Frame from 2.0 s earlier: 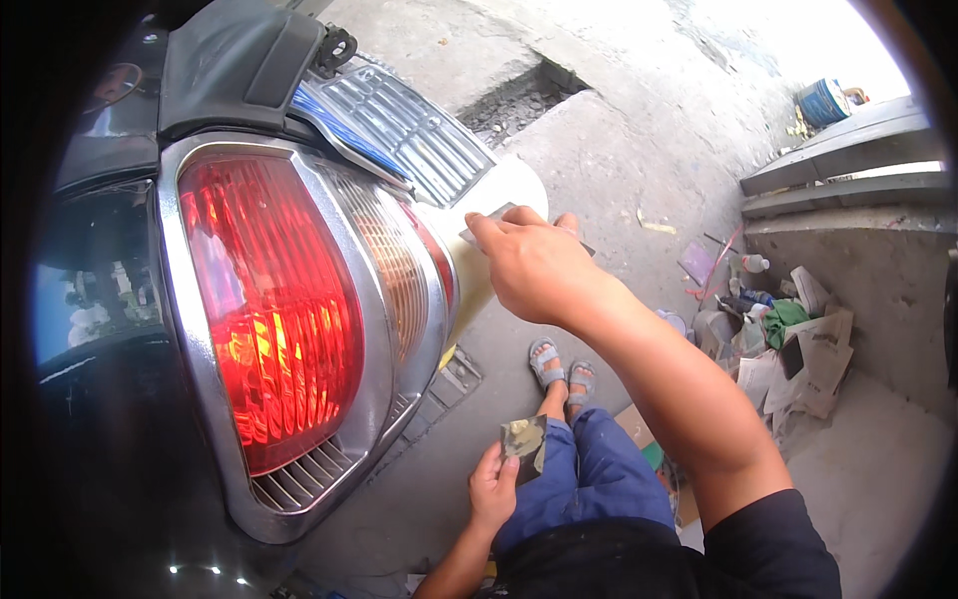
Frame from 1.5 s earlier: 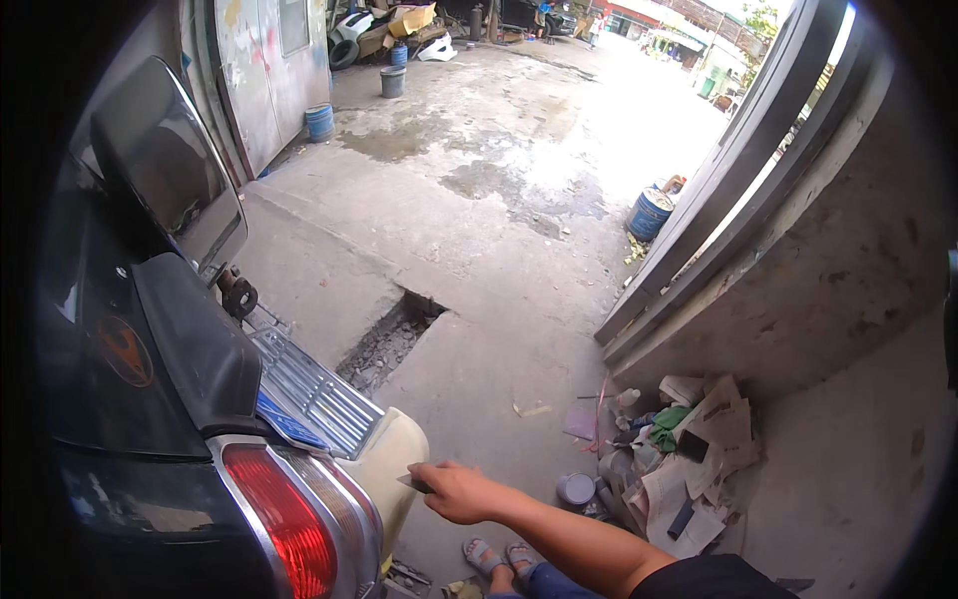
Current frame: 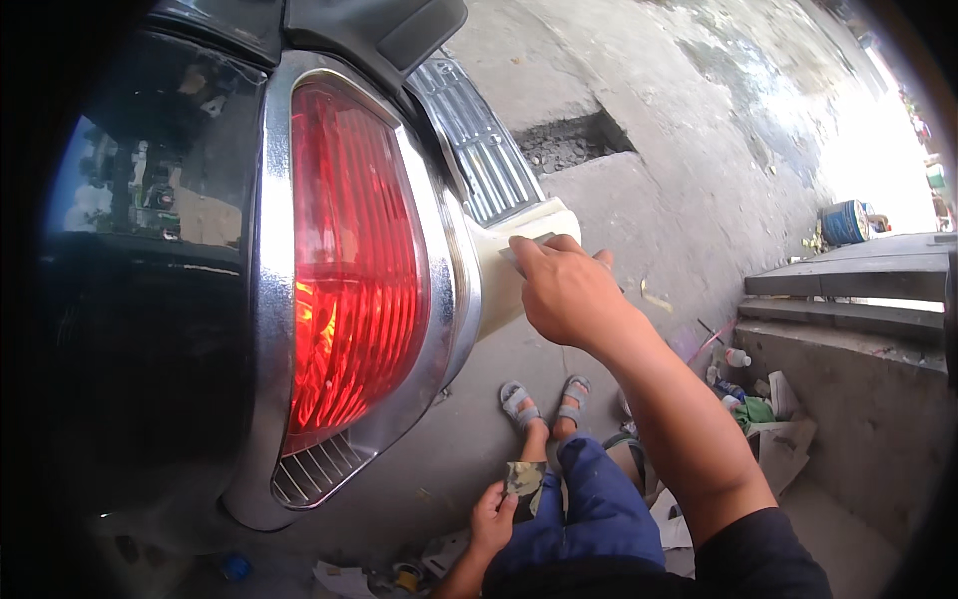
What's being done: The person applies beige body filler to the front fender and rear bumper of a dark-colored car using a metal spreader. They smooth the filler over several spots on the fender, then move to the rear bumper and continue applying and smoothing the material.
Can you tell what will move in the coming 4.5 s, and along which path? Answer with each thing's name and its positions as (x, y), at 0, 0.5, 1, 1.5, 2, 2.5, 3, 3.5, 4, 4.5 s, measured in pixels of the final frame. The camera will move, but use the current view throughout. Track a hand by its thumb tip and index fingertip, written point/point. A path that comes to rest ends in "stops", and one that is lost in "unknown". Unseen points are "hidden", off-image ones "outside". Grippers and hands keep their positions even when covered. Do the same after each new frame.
thin metal spreader: (539, 252) (535, 253) (534, 274) (542, 313) (538, 334) (535, 325) (538, 343) (533, 342) (549, 357) (562, 410)
metal plate with beige filler: (524, 487) (514, 490) (514, 490) (515, 491) (517, 488) (516, 488) (513, 489) (511, 491) (504, 480) (481, 444)
left hand: (513, 495)/(515, 481) (504, 498)/(505, 484) (503, 498)/(504, 484) (505, 499)/(505, 486) (506, 496)/(506, 483) (505, 494)/(506, 482) (503, 497)/(503, 483) (501, 497)/(503, 484) (491, 483)/(491, 469) (472, 452)/(466, 426)
right hand: (540, 282)/(530, 260) (503, 278)/(502, 256) (501, 294)/(500, 271) (506, 333)/(504, 297) (512, 352)/(509, 310) (506, 344)/(496, 300) (512, 367)/(503, 326) (506, 369)/(498, 335) (539, 397)/(523, 360) (576, 438)/(557, 406)

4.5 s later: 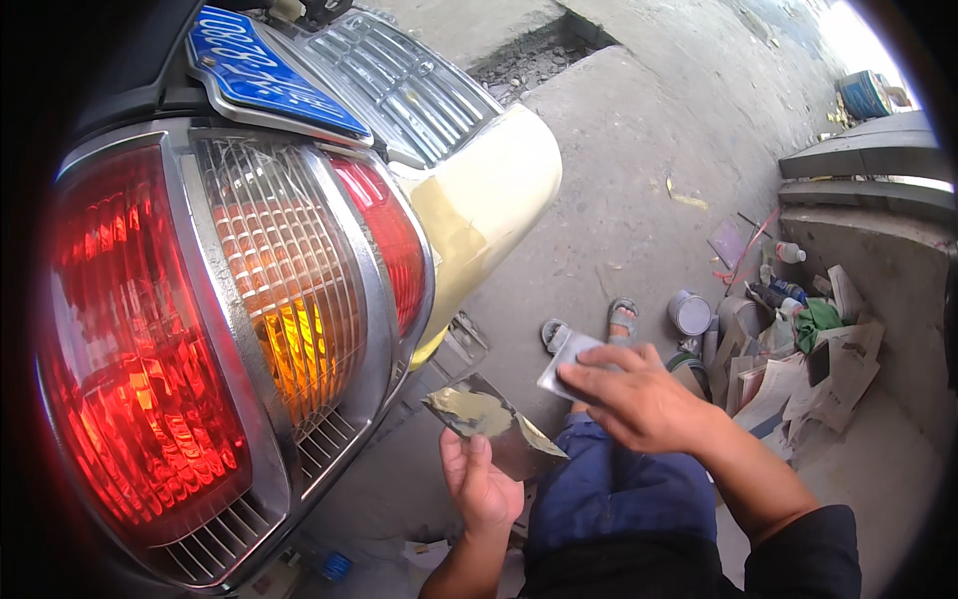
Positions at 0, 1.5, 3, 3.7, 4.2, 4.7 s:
thin metal spreader: (581, 371) (525, 265) (527, 154) (546, 169) (461, 128) (500, 204)
metal plate with beige filler: (491, 427) (534, 454) (541, 452) (542, 448) (572, 431) (608, 424)
left hand: (482, 439)/(471, 409) (524, 464)/(517, 442) (530, 463)/(522, 441) (532, 460)/(525, 436) (562, 448)/(551, 426) (600, 439)/(587, 419)
right hand: (605, 404)/(572, 368) (487, 317)/(467, 286) (484, 205)/(472, 184) (526, 222)/(512, 204) (447, 195)/(428, 191) (490, 272)/(478, 256)

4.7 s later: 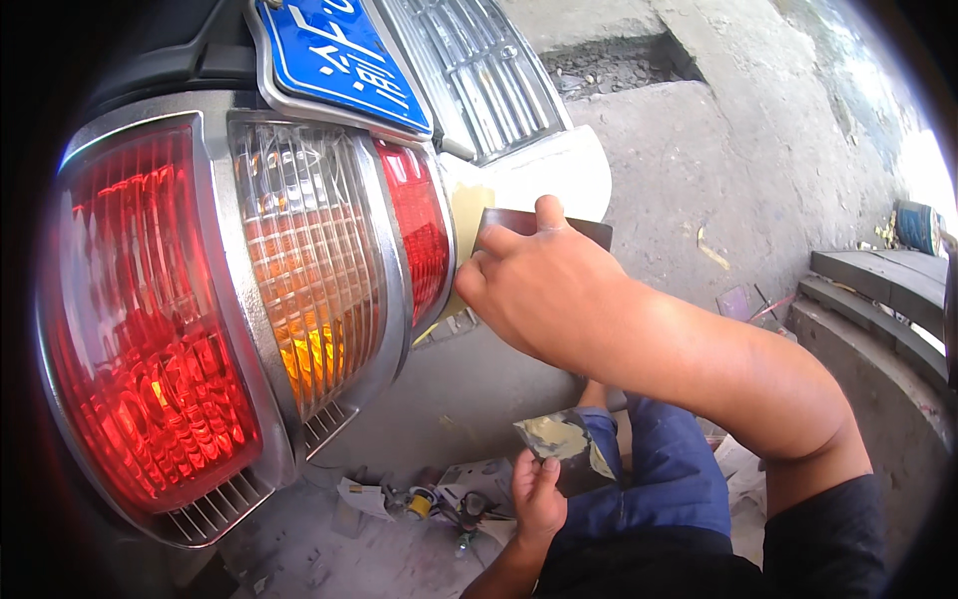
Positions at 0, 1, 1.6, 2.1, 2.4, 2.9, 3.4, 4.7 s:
thin metal spreader: (539, 237) (581, 261) (564, 287) (556, 285) (568, 300) (577, 298) (542, 306) (581, 185)
metal plate with beige filler: (564, 449) (541, 456) (537, 459) (532, 459) (530, 458) (525, 459) (525, 458) (501, 430)
left hand: (553, 460)/(548, 439) (531, 467)/(528, 445) (528, 470)/(523, 452) (523, 469)/(521, 449) (520, 469)/(516, 448) (516, 469)/(514, 450) (514, 469)/(512, 449) (490, 442)/(485, 417)
right hand: (508, 299)/(502, 278) (552, 299)/(537, 268) (552, 321)/(529, 278) (548, 320)/(521, 279) (548, 329)/(529, 287) (562, 323)/(545, 278) (518, 341)/(509, 287) (571, 234)/(531, 202)

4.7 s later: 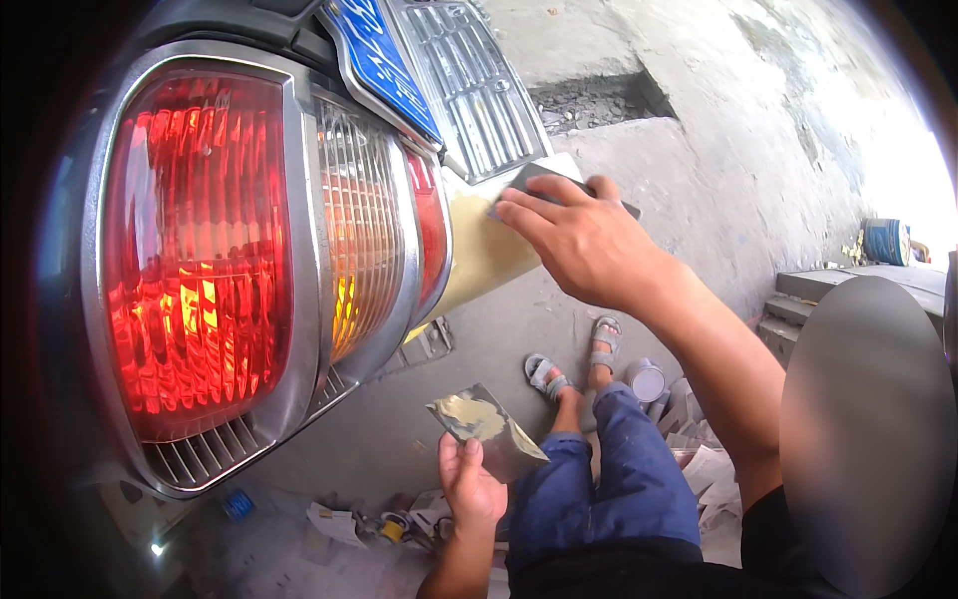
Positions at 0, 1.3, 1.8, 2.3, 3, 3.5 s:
thin metal spreader: (561, 199) (527, 329) (552, 395) (583, 270) (535, 252) (567, 216)
metal plate with beige filler: (485, 430) (422, 420) (468, 375) (464, 403) (464, 425) hidden
left hand: (474, 441)/(469, 417) (420, 440)/(408, 411) (474, 416)/(457, 371) (457, 430)/(443, 398) (456, 442)/(449, 415) unknown
right hand: (552, 241)/(519, 213) (517, 369)/(513, 326) (546, 439)/(536, 412) (572, 310)/(561, 265) (497, 266)/(499, 247) (543, 236)/(539, 219)

